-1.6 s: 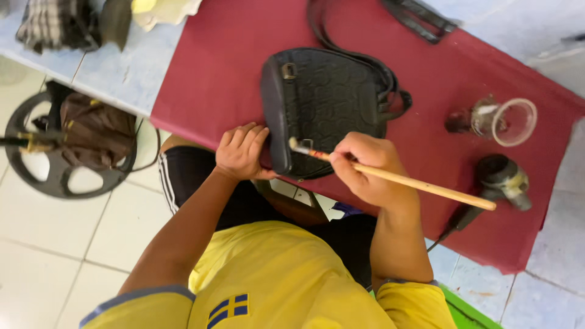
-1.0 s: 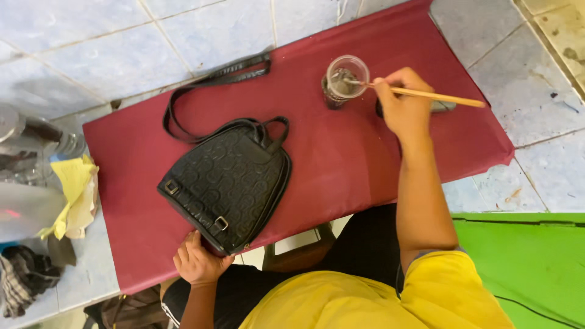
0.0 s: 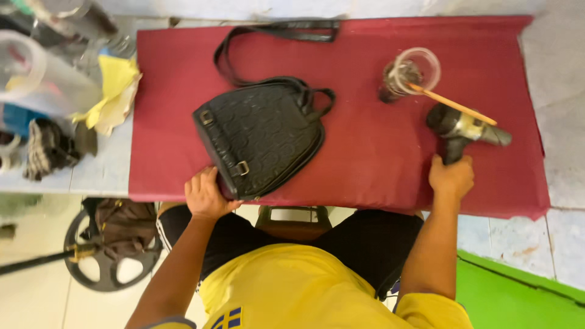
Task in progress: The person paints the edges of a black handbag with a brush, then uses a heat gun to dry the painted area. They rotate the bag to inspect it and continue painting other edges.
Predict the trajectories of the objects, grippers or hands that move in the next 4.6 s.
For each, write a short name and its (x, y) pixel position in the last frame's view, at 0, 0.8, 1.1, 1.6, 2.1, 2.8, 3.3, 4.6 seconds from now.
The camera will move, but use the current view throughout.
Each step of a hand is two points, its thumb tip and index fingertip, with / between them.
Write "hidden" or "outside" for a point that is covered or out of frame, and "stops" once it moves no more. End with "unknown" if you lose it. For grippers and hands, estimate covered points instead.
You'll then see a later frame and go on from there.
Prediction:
worn silver and black heat gun: (462, 126) (339, 217) (318, 215) (315, 212) (306, 217) (301, 218) (307, 215) (325, 241)
left hand: (243, 210)/(217, 174) (229, 217)/(205, 193) (204, 253)/(193, 234) (192, 248)/(190, 233) (144, 202)/(124, 191) (151, 175)/(131, 171) (146, 173)/(128, 164) (146, 172)/(130, 162)
right hand: (437, 157)/(461, 162) (327, 277)/(321, 257) (305, 273)/(300, 249) (300, 266)/(299, 251) (290, 270)/(305, 278) (290, 268)/(303, 279) (298, 268)/(295, 248) (330, 285)/(322, 279)

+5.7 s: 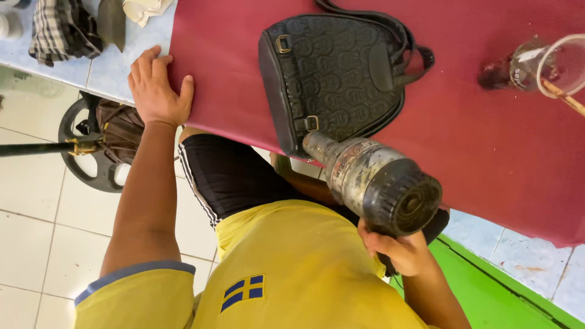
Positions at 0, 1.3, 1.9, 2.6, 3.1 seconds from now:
worn silver and black heat gun: (373, 181) (299, 7) outside (314, 49) (322, 76)
right hand: (370, 240)/(362, 230) (319, 97)/(316, 91) (291, 56)/(295, 61) (329, 130)/(327, 119) (335, 152)/(334, 140)

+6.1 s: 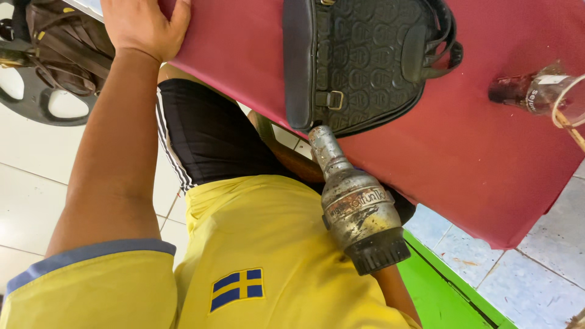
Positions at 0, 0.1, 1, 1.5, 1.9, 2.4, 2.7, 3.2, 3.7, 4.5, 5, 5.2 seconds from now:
worn silver and black heat gun: (358, 206) (354, 208) (325, 218) (335, 202) (342, 198) (380, 182) (368, 189) (330, 205) (353, 206) (415, 121) (387, 5) outside
right hand: (354, 237)/(348, 222) (353, 234)/(347, 220) (345, 221)/(340, 216) (345, 225)/(341, 220) (345, 228)/(341, 224) (347, 227)/(345, 225) (347, 224)/(344, 222) (349, 221)/(347, 221) (347, 218)/(347, 218) (386, 174)/(388, 178) (365, 85)/(373, 120) (364, 27)/(378, 44)

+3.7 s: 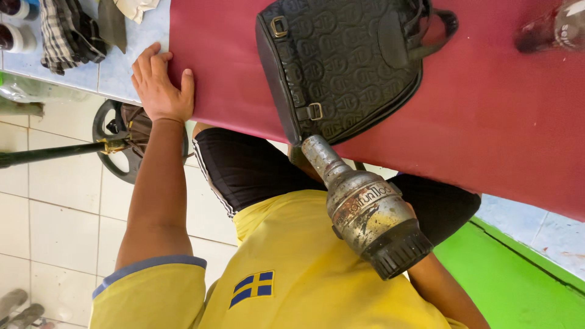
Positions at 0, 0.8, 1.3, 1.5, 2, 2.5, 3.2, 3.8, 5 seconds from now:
worn silver and black heat gun: (367, 210) (362, 120) (281, 43) (261, 8) outside (269, 6) (293, 49) (322, 97) (361, 137)
left hand: (189, 77)/(173, 66) (189, 88)/(168, 77) (191, 87)/(168, 79) (192, 86)/(169, 78) stops
right hand: (361, 223)/(365, 223) (351, 175)/(360, 177) (293, 106)/(314, 132) (273, 65)/(294, 70) (250, 22)/(271, 28) (281, 59)/(298, 56) (307, 110)/(333, 134) (332, 156)/(341, 155) (361, 189)/(369, 188)

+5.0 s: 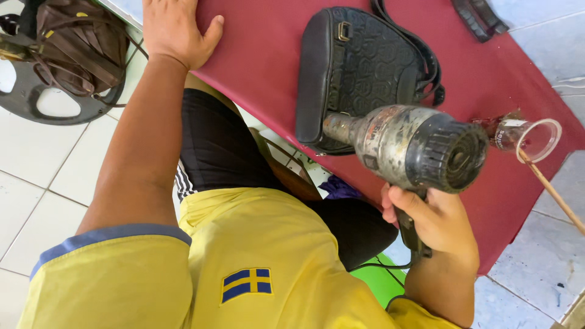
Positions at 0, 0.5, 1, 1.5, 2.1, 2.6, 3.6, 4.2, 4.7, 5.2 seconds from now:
black embossed handbag: (361, 78) (361, 78) (361, 78) (361, 78) (361, 78) (361, 78) (364, 83) (357, 68) (367, 98) (362, 97)
worn silver and black heat gun: (407, 148) (427, 26) outside (420, 32) (406, 135) (395, 187) (477, 189) (475, 186) stops
left hand: (220, 24)/(199, 2) (223, 21)/(198, 11) (225, 21)/(199, 9) (226, 18)/(197, 17) (223, 19)/(198, 5) (224, 22)/outside (325, 145)/(305, 104) (300, 100)/(289, 51) (316, 95)/(323, 53) (284, 102)/(283, 95)
right hand: (394, 192)/(393, 194) (402, 79)/(405, 94) outside/(398, 21) (399, 87)/(404, 100) (390, 183)/(393, 191) (383, 228)/(374, 237) (449, 200)/(465, 215) (449, 196)/(465, 212) stops

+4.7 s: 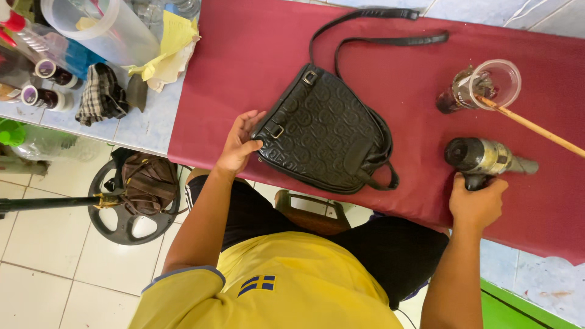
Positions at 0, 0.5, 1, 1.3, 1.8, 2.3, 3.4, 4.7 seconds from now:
left hand: (264, 147)/(258, 118) (250, 162)/(248, 158) (264, 172)/(261, 170) (264, 177)/(266, 173) (306, 202)/(308, 200) (329, 207)/(331, 205) (321, 194)/(324, 189) (352, 185)/(354, 184)
right hand: (460, 179)/(489, 189) (459, 180)/(488, 190) (374, 197)/(387, 186) (355, 196)/(370, 175) (350, 196)/(370, 176) (375, 169)/(383, 160) (335, 198)/(339, 196) (369, 190)/(375, 193)

